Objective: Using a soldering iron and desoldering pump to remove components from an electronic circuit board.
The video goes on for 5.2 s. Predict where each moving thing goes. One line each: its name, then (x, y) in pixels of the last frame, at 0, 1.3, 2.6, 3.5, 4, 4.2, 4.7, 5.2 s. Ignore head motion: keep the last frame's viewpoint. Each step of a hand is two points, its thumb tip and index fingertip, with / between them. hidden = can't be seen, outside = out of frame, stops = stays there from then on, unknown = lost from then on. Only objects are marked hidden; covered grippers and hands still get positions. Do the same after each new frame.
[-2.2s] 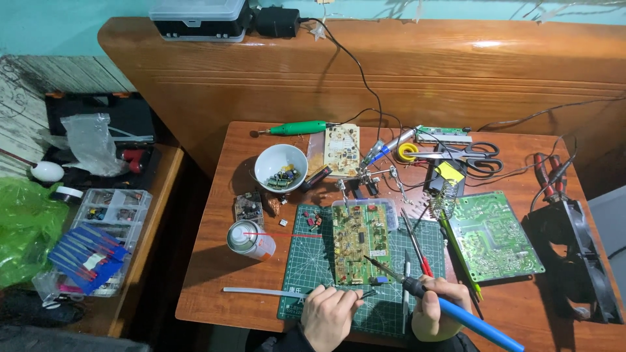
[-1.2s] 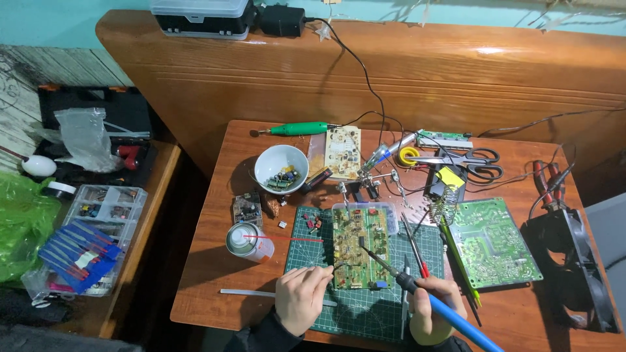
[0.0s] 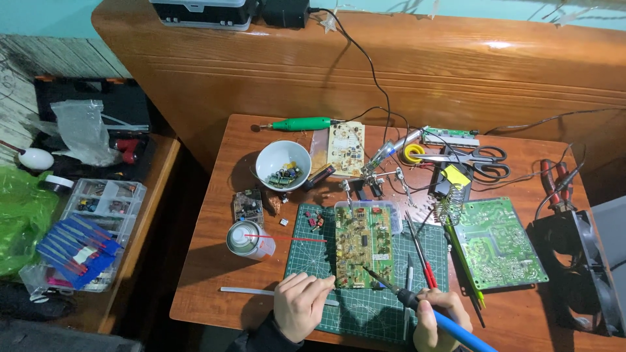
blue-handled soldering iron: (430, 313) (414, 314) (414, 314) (418, 313) stops
right hand: (425, 300)/(423, 300) (397, 297)/(399, 307) (398, 296)/(403, 308) (402, 296)/(406, 307) stops

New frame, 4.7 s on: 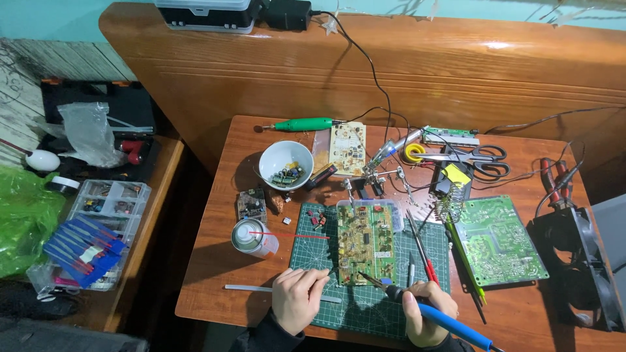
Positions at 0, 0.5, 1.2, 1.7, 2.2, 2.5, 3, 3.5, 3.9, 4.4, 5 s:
blue-handled soldering iron: (423, 309) (420, 307) (419, 306) (422, 309) (425, 310) (425, 309) (417, 309) (408, 309) (404, 310) stops
black tweezers: (328, 274) (327, 274) (327, 274) (327, 274) (328, 273) (328, 274) (315, 275) stops
right hand: (407, 290)/(410, 300) (406, 289)/(410, 300) (403, 289)/(406, 300) (407, 290)/(412, 302) (409, 291)/(412, 301) (411, 291)/(414, 300) (402, 292)/(403, 297) (391, 291)/(396, 299) (388, 293)/(395, 302) (382, 293)/(389, 302) (384, 294)/(391, 306)

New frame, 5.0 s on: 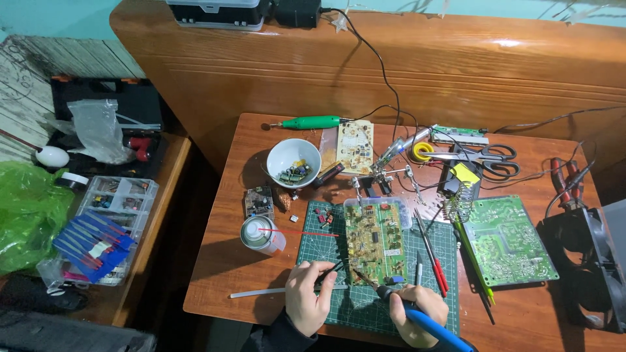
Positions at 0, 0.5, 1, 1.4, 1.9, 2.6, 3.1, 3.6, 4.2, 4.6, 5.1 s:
blue-handled soldering iron: (411, 314) (411, 314) (409, 313) (409, 314) (410, 313) (410, 311) (410, 311) (410, 311) (433, 309) stops
black tweezers: (327, 273) (327, 274) (326, 274) (327, 274) (326, 274) (326, 274) (327, 272) (327, 272) (332, 282) (339, 279) (341, 278)
right hand: (392, 293)/(399, 305) (392, 293)/(396, 305) (389, 293)/(394, 302) (391, 293)/(395, 304) (391, 293)/(397, 301) (391, 292)/(397, 300) (393, 293)/(398, 301) (392, 292)/(397, 299) (429, 295)/(426, 294) stops

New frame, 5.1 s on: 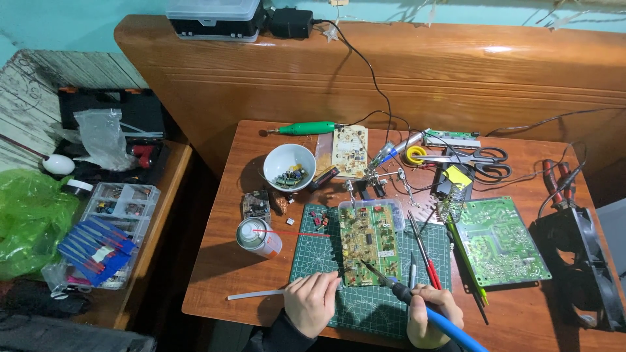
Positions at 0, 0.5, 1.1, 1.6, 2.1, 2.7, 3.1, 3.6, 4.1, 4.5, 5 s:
blue-handled soldering iron: (424, 310) (431, 312) (434, 311) (436, 306) (437, 306) (434, 310) (423, 312) (422, 312) (425, 312) stops
black tweezers: (335, 279) (337, 279) (338, 279) (339, 273) (340, 272) (345, 273) stops
right hand: (418, 296)/(418, 296) (424, 296)/(424, 297) (422, 294)/(424, 295) (422, 288)/(423, 291) (424, 289)/(425, 292) (420, 293)/(422, 296) (406, 294)/(412, 305) (406, 292)/(409, 301) (409, 292)/(411, 299) stops

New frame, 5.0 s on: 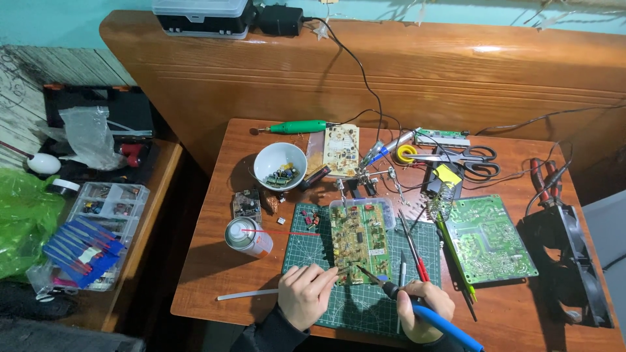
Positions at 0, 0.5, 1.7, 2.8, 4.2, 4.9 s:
blue-handled soldering iron: (417, 309) (419, 303) (393, 293) (410, 295) (405, 296) (405, 299)
black tweezers: (337, 271) (335, 273) (346, 285) (353, 287) (354, 289) (346, 293)
left hand: (335, 276)/(336, 269) (334, 276)/(335, 273) (346, 288)/(343, 284) (353, 287)/(352, 286) stops
right hand: (401, 289)/(404, 296) (404, 289)/(407, 279) (366, 289)/(368, 280) (380, 288)/(386, 283) (376, 291)/(381, 285) (377, 295)/(382, 291)

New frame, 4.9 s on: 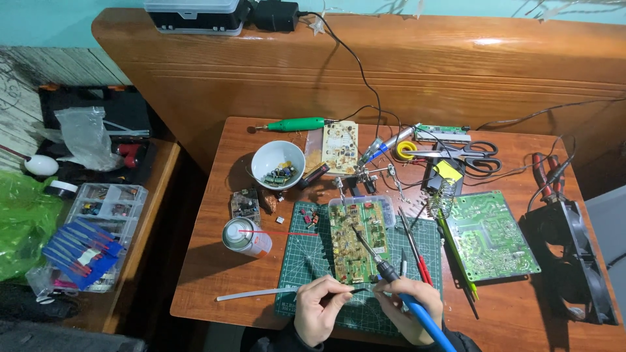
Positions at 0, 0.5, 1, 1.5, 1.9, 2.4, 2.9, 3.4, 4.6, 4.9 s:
blue-handled soldering iron: (406, 298) (405, 296) (404, 295) (404, 295) (404, 294) (406, 296) (403, 312) (404, 319) stops
black tweezers: (346, 292) (345, 293) (344, 291) (344, 290) (344, 290) (332, 281) (334, 274) (336, 270) stops
left hand: (351, 292)/(352, 289) (349, 291)/(349, 291) (348, 290)/(349, 289) (347, 290)/(348, 289) (348, 290)/(348, 289) (331, 282)/(331, 281) (332, 276)/(331, 277) (334, 272)/(326, 284) stops
right hand: (377, 295)/(383, 290) (375, 295)/(382, 286) (376, 294)/(381, 286) (375, 293)/(379, 284) (374, 291)/(379, 284) (393, 290)/(382, 282) (389, 297)/(399, 301) (394, 296)/(400, 314) (389, 295)/(397, 315) (388, 294)/(397, 312)

